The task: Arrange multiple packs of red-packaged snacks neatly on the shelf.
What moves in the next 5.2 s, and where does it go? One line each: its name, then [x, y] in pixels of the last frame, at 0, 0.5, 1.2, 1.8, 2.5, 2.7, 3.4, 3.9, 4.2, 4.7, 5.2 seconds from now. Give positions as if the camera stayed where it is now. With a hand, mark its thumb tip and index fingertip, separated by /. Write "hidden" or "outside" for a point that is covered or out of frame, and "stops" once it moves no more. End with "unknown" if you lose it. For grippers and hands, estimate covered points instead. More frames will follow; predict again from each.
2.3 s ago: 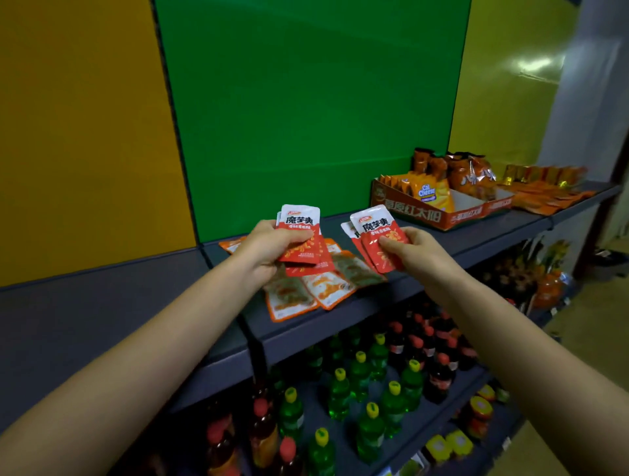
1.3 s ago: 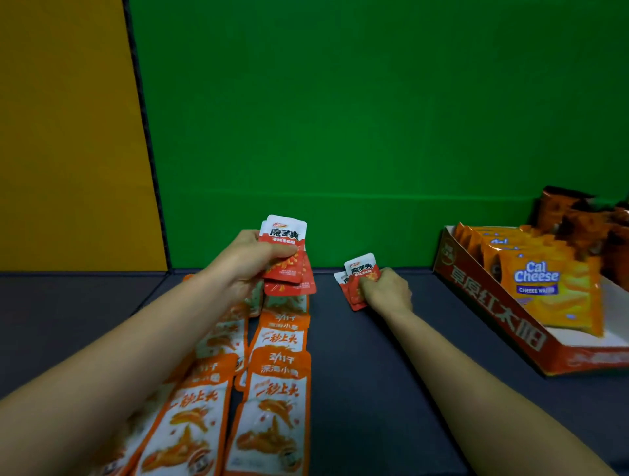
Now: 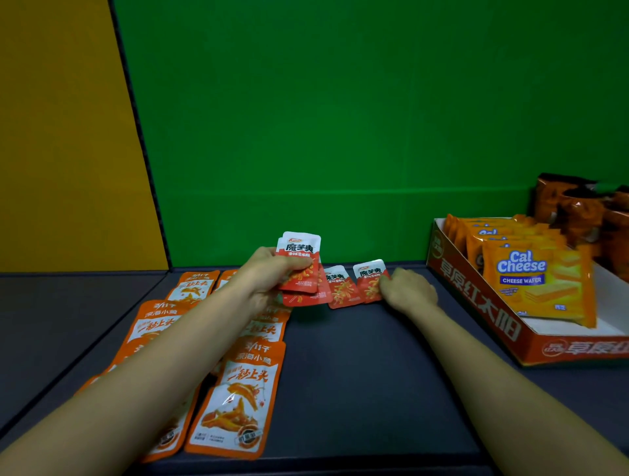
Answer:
red and white snack packet: [374, 279] [369, 283] [402, 265] [402, 286] stops
red and white snack packet: [301, 261] [314, 264] [320, 262] [315, 283] [383, 306] [402, 325] [396, 332] [395, 324] stops
red and white snack packet: [305, 278] [319, 283] [326, 274] [318, 297] [331, 307] [333, 321] [345, 336] stops
left hand: [315, 263]/[307, 260] [326, 264]/[314, 252] [337, 262]/[340, 261] [325, 283]/[328, 284] [336, 294]/[334, 296] [336, 306]/[331, 303] [350, 319]/[315, 331] [293, 285]/[277, 286] [97, 318]/[92, 316] outside outside
right hand: [386, 272]/[396, 276] [374, 256]/[381, 269] [413, 244]/[410, 263] [420, 274]/[427, 276] [378, 286]/[399, 310] [397, 304]/[428, 322] [394, 308]/[422, 329] [370, 291]/[378, 295] [208, 301]/[208, 295] outside outside

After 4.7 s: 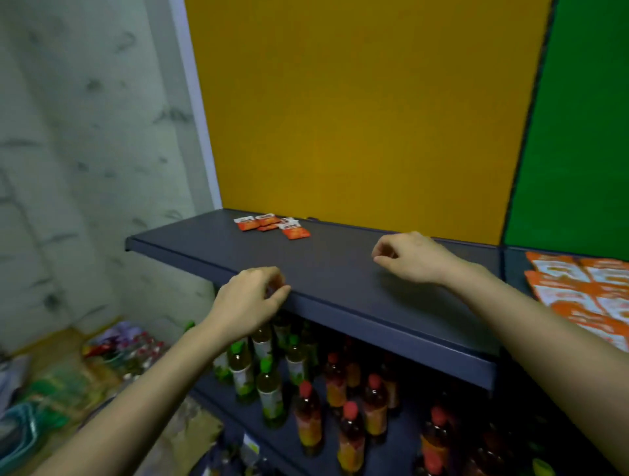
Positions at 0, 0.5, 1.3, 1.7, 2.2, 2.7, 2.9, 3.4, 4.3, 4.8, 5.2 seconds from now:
red and white snack packet: [247, 223] [247, 223] [259, 215] [257, 221] [251, 221] [262, 211] [286, 223] [278, 212] [530, 295] outside outside
red and white snack packet: [271, 226] [271, 226] [271, 226] [271, 226] [271, 226] [271, 226] [282, 228] [273, 222] [521, 323] outside outside
red and white snack packet: [294, 231] [294, 231] [295, 229] [274, 207] [268, 214] [290, 209] [302, 229] [297, 225] outside outside outside
red and white snack packet: [267, 219] [267, 219] [267, 219] [267, 219] [268, 213] [284, 211] [297, 227] [292, 223] outside outside outside
left hand: [289, 283]/[282, 287] [228, 245]/[221, 249] [264, 212]/[250, 211] [263, 216]/[250, 209] [256, 221]/[252, 217] [269, 213]/[267, 209] [287, 224]/[287, 218] [283, 208]/[287, 209] [555, 287]/[558, 278] outside outside
right hand: [372, 254]/[371, 257] [290, 231]/[304, 236] [288, 229]/[304, 230] [274, 205]/[280, 206] [266, 215]/[279, 212] [289, 206]/[295, 210] [303, 224]/[306, 227] [300, 220]/[302, 224] outside outside outside

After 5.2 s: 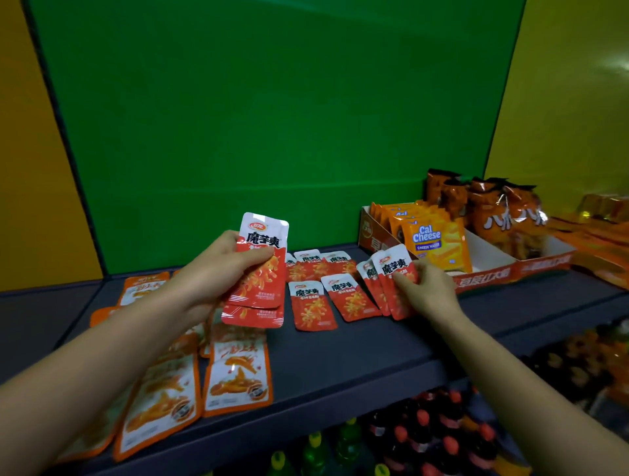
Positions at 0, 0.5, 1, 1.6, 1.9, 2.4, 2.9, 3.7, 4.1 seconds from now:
red and white snack packet: [259, 261] [304, 296] [313, 324] [309, 326] [317, 330] [338, 326] [374, 331] stops
red and white snack packet: [255, 286] [308, 318] [319, 346] [326, 349] [333, 353] [360, 346] [337, 341] stops
red and white snack packet: [400, 281] [400, 282] [405, 281] [410, 313] [417, 315] [445, 319] [445, 319] [427, 321] [413, 323]
left hand: [277, 247]/[268, 245] [318, 281]/[303, 276] [327, 307]/[308, 297] [321, 304]/[308, 294] [328, 307]/[317, 297] [349, 307]/[336, 302] [338, 321]/[291, 286] [368, 336]/[341, 301] [351, 315]/[323, 292]
right hand: [393, 269]/[404, 265] [394, 272]/[404, 264] [393, 269]/[402, 252] [397, 295]/[401, 271] [409, 299]/[415, 283] [368, 317]/[390, 347] [387, 305]/[401, 330] [392, 313]/[387, 286] [381, 294]/[379, 286]

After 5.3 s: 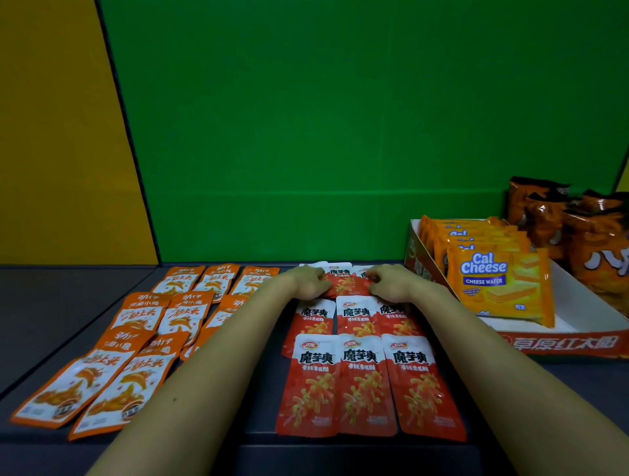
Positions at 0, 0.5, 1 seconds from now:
right hand: [370, 282]/[364, 271] [268, 300]/[267, 281] [145, 405]/[174, 338]

